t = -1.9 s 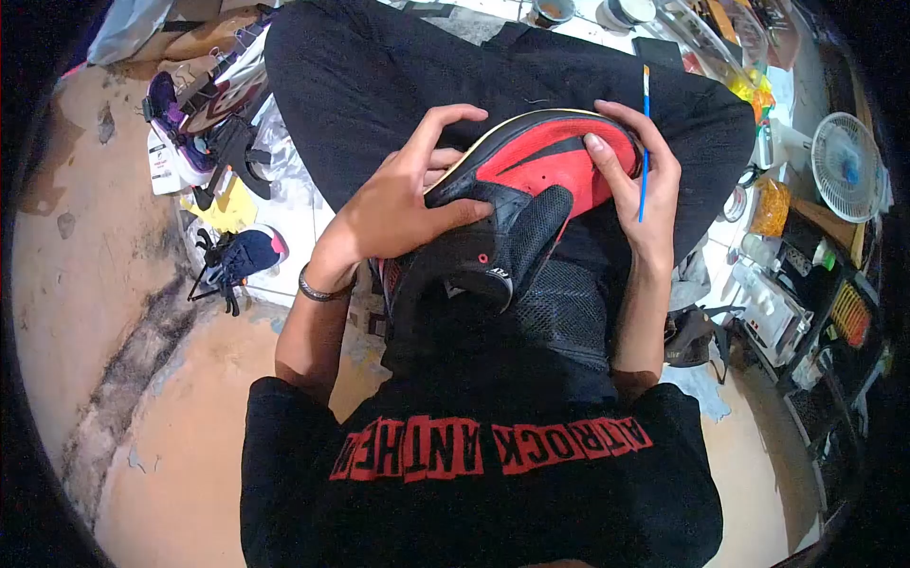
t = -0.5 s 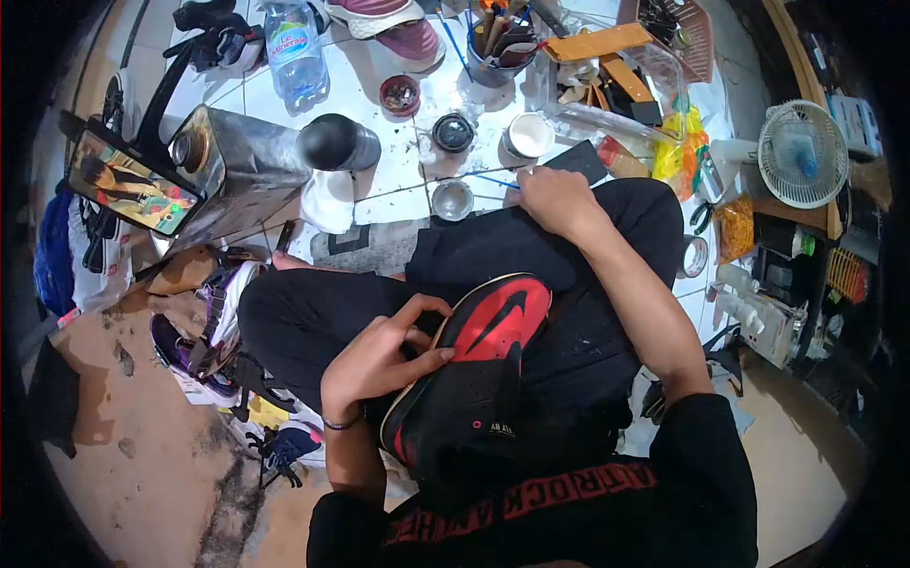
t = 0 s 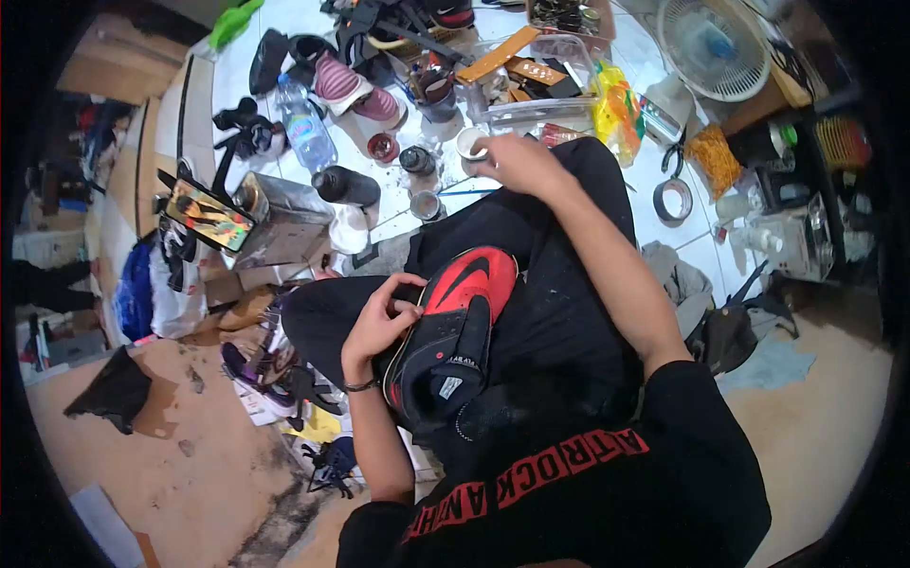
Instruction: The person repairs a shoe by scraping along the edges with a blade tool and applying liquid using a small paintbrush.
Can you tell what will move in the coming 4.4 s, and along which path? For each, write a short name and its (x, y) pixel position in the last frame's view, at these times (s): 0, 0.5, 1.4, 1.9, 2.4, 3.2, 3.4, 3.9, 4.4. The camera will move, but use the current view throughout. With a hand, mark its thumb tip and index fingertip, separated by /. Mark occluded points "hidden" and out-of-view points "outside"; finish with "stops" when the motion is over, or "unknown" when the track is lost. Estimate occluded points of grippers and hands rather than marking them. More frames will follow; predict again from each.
red and black sneaker: (451, 338) (470, 337) (433, 315) (427, 301) (426, 301) (452, 333) stops
wooden-handled blade tool: hidden (610, 172) (426, 181) (429, 193) (437, 178) (447, 168) (466, 206) (478, 257) (471, 256)
left hand: (417, 313)/(422, 285) (431, 318)/(443, 286) (425, 306)/(425, 274) (424, 299)/(424, 274) (424, 299)/(422, 275) (438, 329)/(432, 290) (448, 330)/(443, 294) stops
right hand: (476, 167)/(481, 156) (617, 185)/(620, 169) (419, 193)/(422, 182) (425, 201)/(424, 192) (427, 190)/(431, 185) (441, 179)/(444, 173) (456, 187)/(450, 191) (458, 269)/(459, 263) (449, 271)/(454, 267)

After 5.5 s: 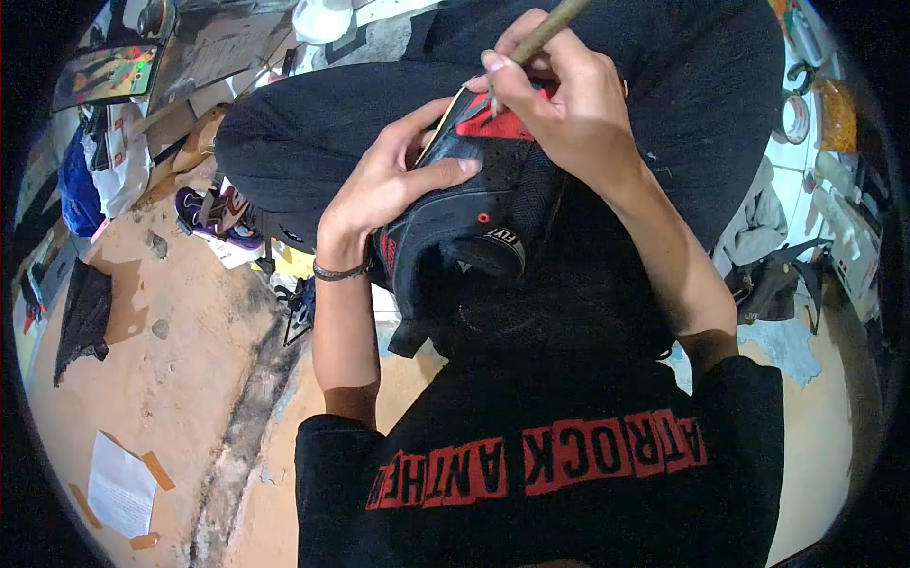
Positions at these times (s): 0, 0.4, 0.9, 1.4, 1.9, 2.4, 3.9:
red and black sneaker: (476, 192) (475, 193) (475, 192) (496, 185) (468, 177) (478, 182) (387, 83)
wooden-handled blade tool: (530, 45) (540, 42) (537, 40) outside outside hidden hidden
left hand: (480, 170)/(478, 109) (479, 170)/(476, 108) (475, 171)/(476, 112) (470, 110)/(476, 124) (452, 113)/(469, 119) (437, 124)/(459, 115) (217, 109)/(286, 134)
right hand: (482, 65)/(495, 53) (494, 55)/(502, 56) (481, 64)/(493, 61) outside outside outside outside

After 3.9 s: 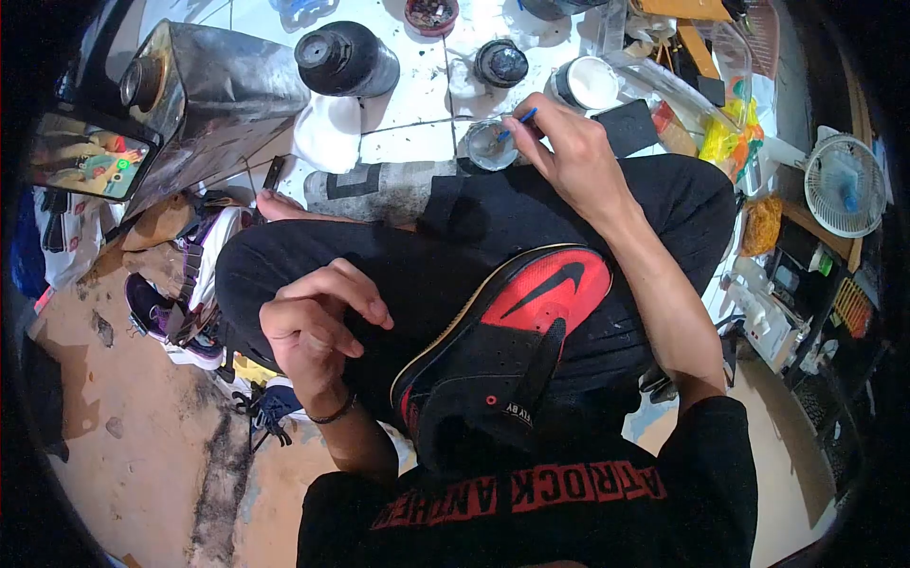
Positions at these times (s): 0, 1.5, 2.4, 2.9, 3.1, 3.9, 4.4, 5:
red and black sneaker: (500, 355) (529, 430) (514, 396) stops
small blue paintbrush: (518, 124) (721, 407) (590, 328) (581, 328) (588, 323) (579, 337) (576, 348) (585, 330)
left hand: (309, 344)/(357, 346) (517, 392)/(500, 340) (496, 351)/(489, 323) (498, 351)/(489, 323) (498, 350)/(489, 326) (505, 355)/(492, 325) (503, 353)/(493, 326) (499, 350)/(491, 324)
right hand: (508, 130)/(524, 119) (717, 421)/(688, 400) (532, 355)/(542, 339) (524, 347)/(538, 336) (529, 342)/(540, 332) (520, 354)/(535, 343) (511, 371)/(524, 356) (525, 351)/(533, 341)

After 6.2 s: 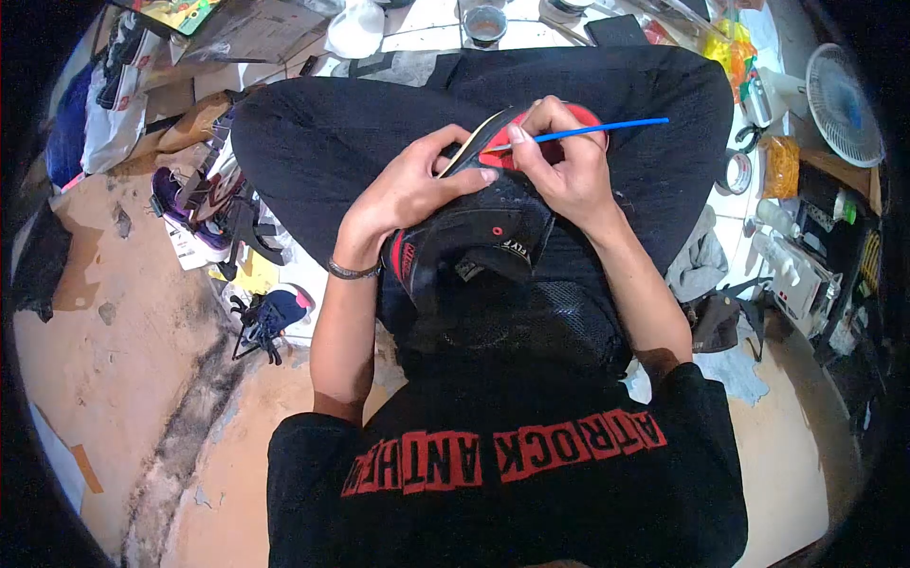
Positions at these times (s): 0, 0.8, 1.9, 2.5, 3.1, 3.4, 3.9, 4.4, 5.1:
red and black sneaker: (486, 210) (488, 208) (486, 209) (484, 208) (485, 207) (485, 206) (491, 201) (491, 193) (492, 179)
small blue paintbrush: (576, 132) (570, 136) (554, 135) (552, 128) (565, 121) (558, 121) (624, 90) outside (503, 12)
left hand: (493, 181)/(483, 164) (490, 179)/(480, 160) (492, 178)/(480, 159) (487, 180)/(476, 164) (491, 177)/(481, 158) (486, 178)/(478, 163) (489, 142)/(475, 167) (445, 150)/(473, 153) (463, 141)/(474, 133)
right hand: (509, 136)/(522, 140) (501, 142)/(514, 141) (484, 153)/(498, 145) (492, 140)/(506, 138) (503, 126)/(517, 132) (500, 128)/(514, 132) (574, 81)/(580, 83) (496, 2)/(510, 3) (486, 19)/(501, 16)

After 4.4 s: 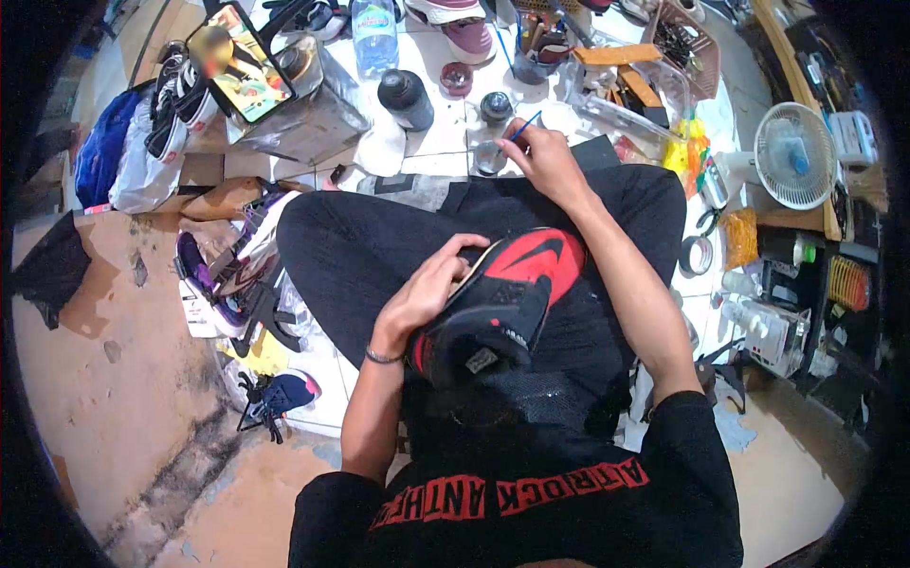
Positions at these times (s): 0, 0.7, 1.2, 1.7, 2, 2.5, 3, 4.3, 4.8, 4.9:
red and black sneaker: (495, 302) (497, 291) (500, 305) (499, 306) (514, 327) (516, 334) (511, 347) (468, 357) (444, 352) (440, 354)
small blue paintbrush: (518, 133) (504, 146) (514, 129) (532, 127) (607, 158) (624, 205) (632, 224) (577, 234) (536, 221) (529, 224)
left hand: (461, 268)/(480, 270) (475, 261)/(482, 254) (473, 246)/(473, 258) (473, 251)/(470, 285) (487, 282)/(490, 284) (493, 284)/(500, 278) (464, 290)/(477, 289) (484, 314)/(482, 274) (451, 311)/(452, 266) (448, 313)/(445, 269)
right hand: (501, 141)/(511, 141) (491, 153)/(502, 150) (495, 138)/(512, 138) (511, 129)/(526, 136) (584, 153)/(575, 163) (625, 195)/(612, 203) (638, 217)/(622, 221) (596, 226)/(577, 227) (557, 207)/(541, 211) (549, 212)/(533, 215)

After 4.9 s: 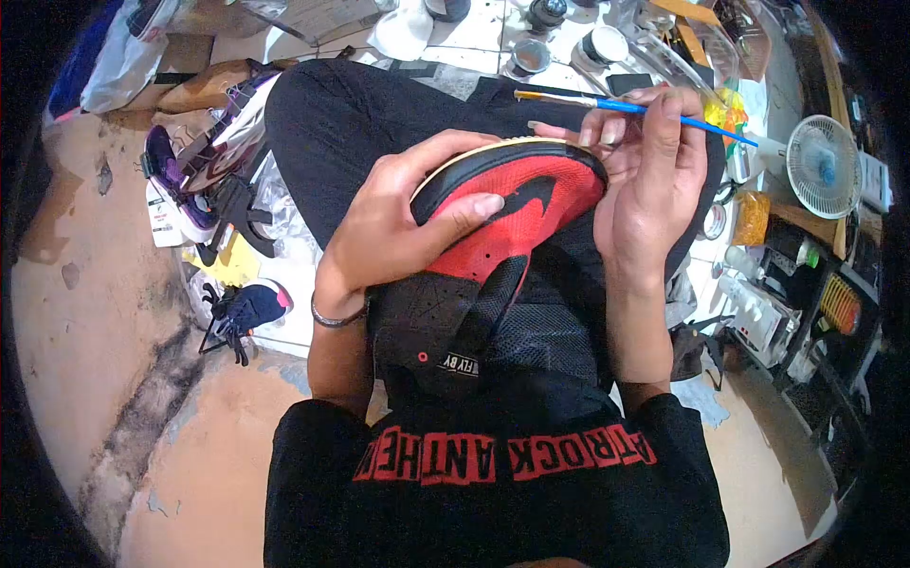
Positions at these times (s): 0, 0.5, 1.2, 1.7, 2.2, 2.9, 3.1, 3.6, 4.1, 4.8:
red and black sneaker: (483, 258) (462, 303) (424, 307) (515, 292) (533, 271) (528, 252) (525, 249) (518, 254) (515, 253) (518, 245)
small blue paintbrush: (637, 111) (640, 135) (754, 197) (710, 163) (692, 188) (634, 166) (624, 158) (626, 158) (621, 156) (641, 159)
left hand: (496, 207)/(495, 152) (516, 209)/(516, 157) (427, 192)/(440, 125) (547, 175)/(565, 143) (506, 286)/(507, 204) (534, 236)/(532, 176) (529, 236)/(526, 182) (455, 374)/(484, 234) (467, 299)/(517, 223) (452, 285)/(522, 218)
right hand: (669, 103)/(640, 104) (680, 129)/(642, 120) (759, 198)/(759, 162) (735, 165)/(692, 123) (709, 185)/(682, 162) (611, 140)/(596, 135) (601, 138)/(589, 134) (603, 140)/(589, 134) (599, 134)/(585, 126) (615, 137)/(605, 115)

